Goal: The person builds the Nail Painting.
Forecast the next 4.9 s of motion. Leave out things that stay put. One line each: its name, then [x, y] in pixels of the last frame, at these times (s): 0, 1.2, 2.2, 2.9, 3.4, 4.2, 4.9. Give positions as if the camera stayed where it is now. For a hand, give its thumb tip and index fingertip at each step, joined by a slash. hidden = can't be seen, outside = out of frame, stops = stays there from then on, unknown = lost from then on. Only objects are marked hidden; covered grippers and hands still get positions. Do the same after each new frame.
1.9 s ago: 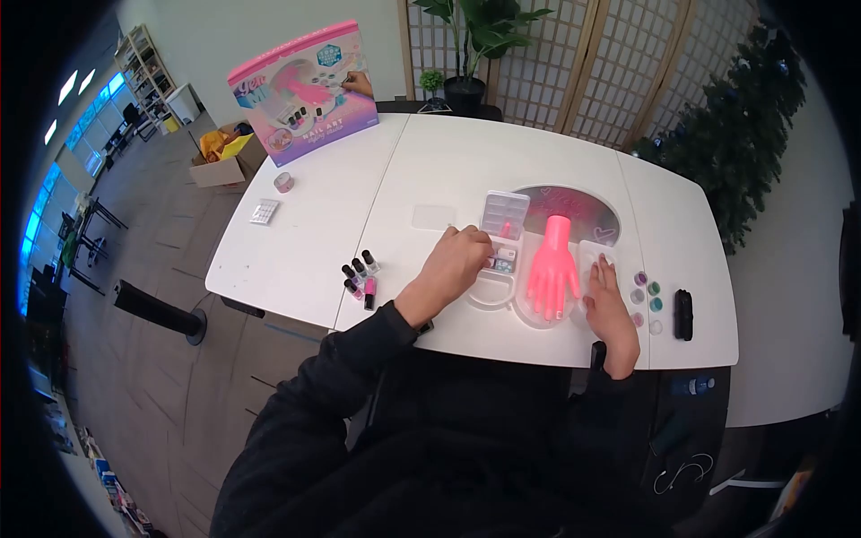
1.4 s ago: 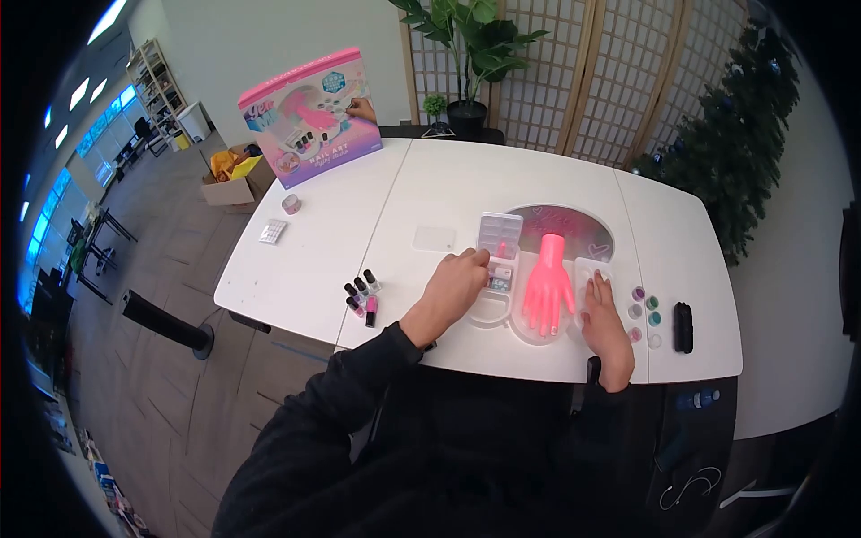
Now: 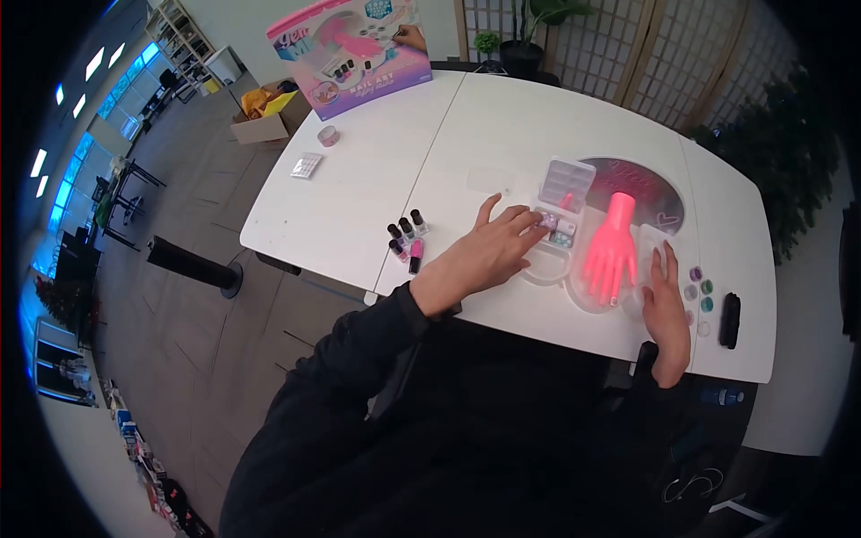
purple nail polish bottle: [397, 234] hidden [397, 232] [385, 223] [516, 241] [534, 245] [534, 245]
green nail polish bottle: [408, 229] [408, 229] [408, 229] [408, 229] [408, 229] [419, 229] [448, 200]
left hand: [520, 258]/[546, 224] [458, 194]/[462, 166] [394, 215]/[390, 200] [382, 218]/[377, 209] [519, 232]/[525, 217] [412, 215]/[411, 195] [432, 198]/[442, 180]
right hand: [653, 289]/[655, 248] [667, 264]/[675, 215] [665, 266]/[660, 230] [672, 280]/[647, 252] [658, 273]/[639, 252] [659, 275]/[643, 256] [643, 269]/[634, 250]

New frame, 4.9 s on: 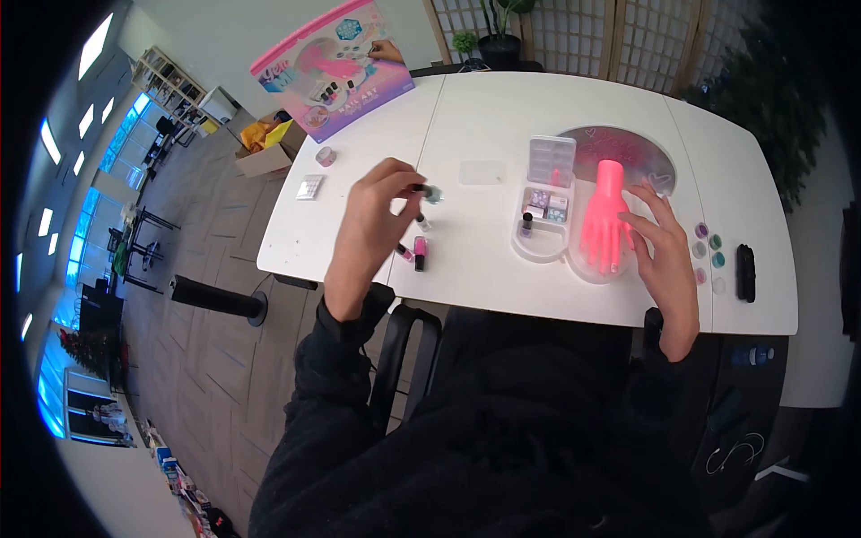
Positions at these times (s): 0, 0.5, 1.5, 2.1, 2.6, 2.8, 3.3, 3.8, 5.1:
green nail polish bottle: [429, 192] [544, 225] stops
silver nail polish bottle: [421, 222] [421, 222] [510, 213] [561, 226] stops
light pink nail polish bottle: [405, 252] [405, 252] [405, 252] [405, 252] [405, 252] [405, 252] [405, 253] [461, 221] [531, 233]
hot pink nail polish bottle: [420, 253] [420, 253] [420, 253] [420, 253] [420, 253] [420, 253] [419, 252] [477, 228] [602, 236]
left hand: [417, 194]/[423, 176] [540, 225]/[550, 215] [504, 214]/[512, 198] [554, 231]/[579, 205] [542, 232]/[569, 199] [499, 212]/[511, 181] [416, 274]/[423, 236] [474, 236]/[483, 216] [529, 235]/[537, 221]
right hand: [637, 230]/[623, 212] [633, 233]/[620, 216] [646, 225]/[636, 211] [652, 229]/[643, 212] [652, 226]/[642, 212] [649, 227]/[638, 214] [635, 228]/[623, 213] [604, 236]/[589, 215] [597, 239]/[601, 212]

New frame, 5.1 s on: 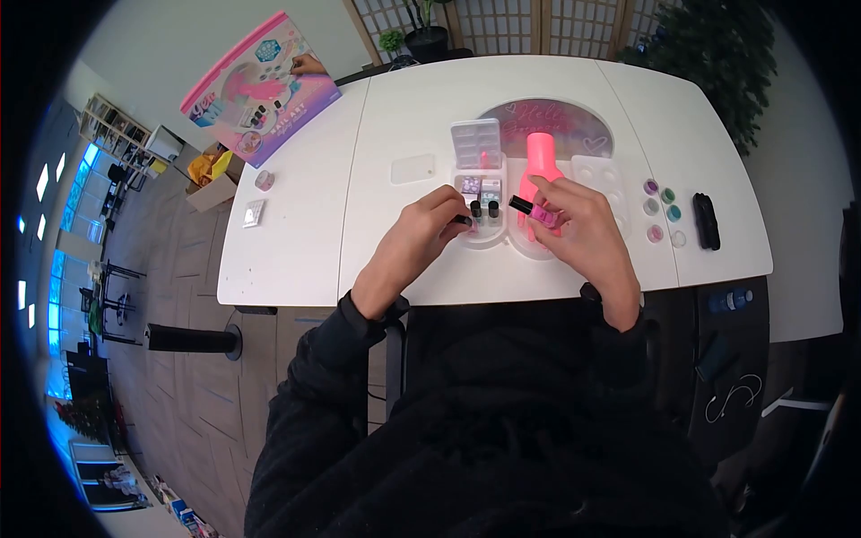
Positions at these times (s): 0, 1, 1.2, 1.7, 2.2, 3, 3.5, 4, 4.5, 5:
hot pink nail polish bottle: [535, 213] [495, 214] [479, 215] [480, 226] [479, 226] [484, 223] [476, 222] stops
left hand: [463, 225]/[468, 209] [484, 211]/[489, 189] [477, 220]/[482, 201] [477, 223]/[484, 215] [475, 229]/[485, 219] [489, 213]/[497, 203] [467, 172]/[485, 146] [489, 140]/[497, 128] [420, 172]/[422, 147] [418, 162]/[421, 137]
right hand: [532, 216]/[531, 188] [504, 230]/[497, 186] [530, 212]/[529, 181] [555, 209]/[556, 180] [555, 209]/[556, 184] [556, 209]/[557, 194] [558, 210]/[557, 192] [555, 210]/[553, 186] [552, 209]/[550, 186] [553, 210]/[554, 196]

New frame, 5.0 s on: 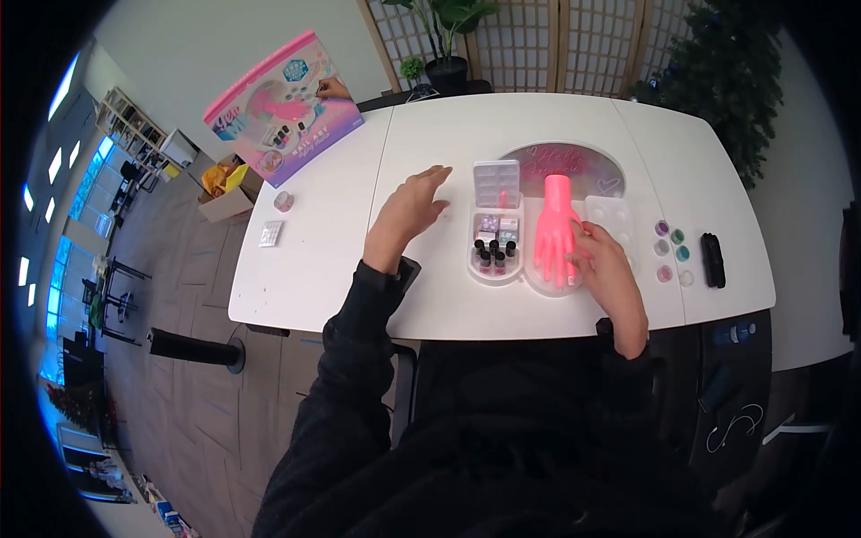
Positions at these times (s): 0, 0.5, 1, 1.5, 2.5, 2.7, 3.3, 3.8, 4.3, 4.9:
purple glitter pot: [662, 227] [662, 227] [660, 228] [641, 214] [594, 215] stops
teal glitter pot: [682, 253] [682, 253] [682, 253] [682, 253] [682, 253] [682, 253] [682, 253] [671, 251] [644, 224] [680, 252]
left hand: [442, 198]/[446, 173] [569, 235]/[573, 220] [558, 240]/[559, 215] [552, 237]/[556, 216] [559, 245]/[561, 220] [558, 242]/[558, 220] [565, 255]/[572, 219] stops
right hand: [571, 253]/[572, 238] [565, 253]/[560, 236] [653, 236]/[658, 216] [640, 218]/[635, 199] [601, 210]/[600, 202] [599, 212]/[597, 199] [689, 251]/[698, 240] [673, 256]/[677, 247] [640, 226]/[647, 220] [680, 255]/[686, 245]

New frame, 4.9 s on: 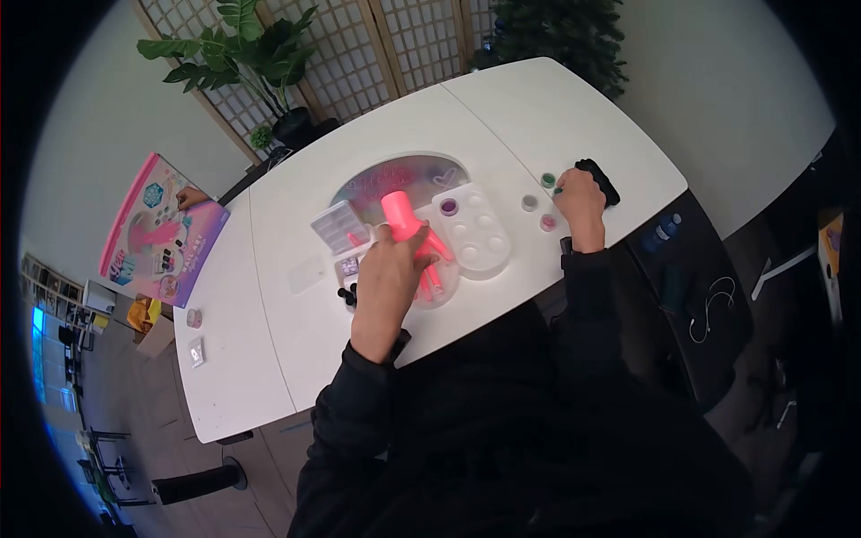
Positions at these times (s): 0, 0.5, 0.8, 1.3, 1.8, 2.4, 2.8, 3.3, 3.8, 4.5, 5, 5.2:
green glitter pot: [548, 180] [538, 185] [479, 193] stops
silver glitter pot: [530, 203] [530, 203] [527, 205] [522, 208] [517, 211] [457, 231] stops
teal glitter pot: [558, 191] [555, 194] [553, 197] [553, 197] [553, 197] [553, 197] [553, 197] [552, 198] [487, 216] stops
pink glitter pot: [549, 222] [549, 222] [549, 222] [549, 222] [549, 222] [549, 222] [549, 222] [549, 222] [549, 222] [549, 222] [539, 218] [494, 228]
left hand: [431, 256]/[424, 222] [432, 257]/[424, 222] [432, 255]/[424, 223] [431, 254]/[423, 224] [424, 255]/[419, 225] [426, 255]/[419, 223] [431, 254]/[424, 222] [428, 254]/[423, 223] [427, 255]/[422, 223] [429, 256]/[421, 222] [415, 231]/[398, 212] [412, 226]/[396, 215]
right hand: [560, 194]/[562, 181] [541, 188]/[539, 172] [484, 196]/[477, 182] [485, 195]/[484, 183] [519, 210]/[522, 200] [463, 233]/[456, 218] [475, 226]/[459, 215] [553, 199]/[550, 189] [491, 218]/[489, 206] [495, 213]/[484, 207] [534, 218]/[536, 204] [496, 230]/[491, 208]

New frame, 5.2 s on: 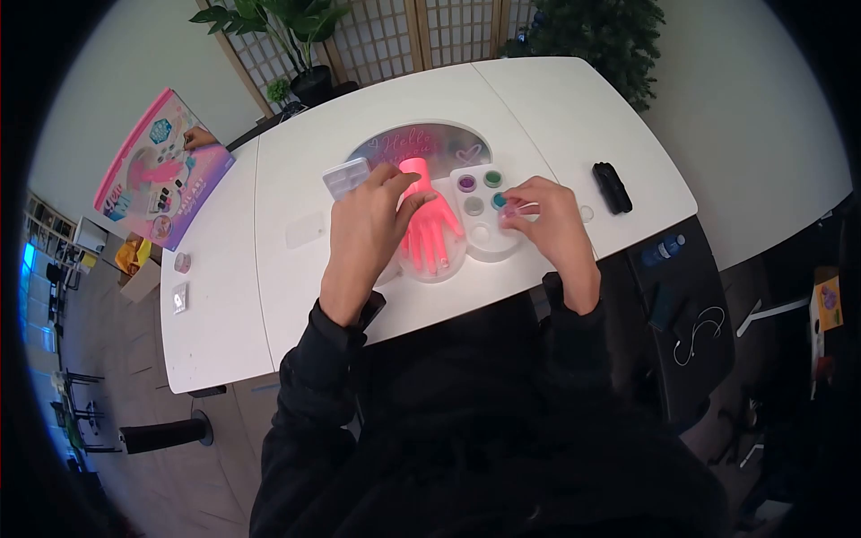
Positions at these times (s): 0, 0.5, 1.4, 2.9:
pink glitter pot: [509, 211] [482, 229] stops
white glitter pot: [585, 213] [585, 213] [514, 217] [509, 225]
left hand: [429, 193]/[414, 180] [433, 200]/[416, 192] [326, 188]/[310, 166] [330, 251]/[335, 213]
right hand: [511, 214]/[509, 191] [481, 233]/[479, 219] [513, 220]/[510, 201] [507, 235]/[504, 212]

